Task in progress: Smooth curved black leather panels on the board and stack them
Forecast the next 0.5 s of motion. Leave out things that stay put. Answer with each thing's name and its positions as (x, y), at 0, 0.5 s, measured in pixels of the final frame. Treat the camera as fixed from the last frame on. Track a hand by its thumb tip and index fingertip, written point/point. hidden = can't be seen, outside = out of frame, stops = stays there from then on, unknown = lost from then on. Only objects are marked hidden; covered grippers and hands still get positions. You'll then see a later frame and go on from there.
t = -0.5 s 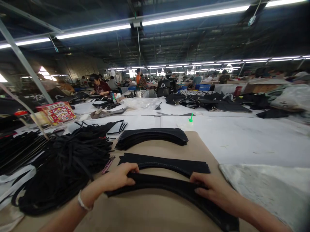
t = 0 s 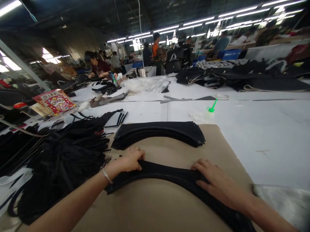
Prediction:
left hand: (141, 169)/(143, 161) (138, 169)/(142, 168)
right hand: (202, 180)/(193, 173) (205, 187)/(192, 179)

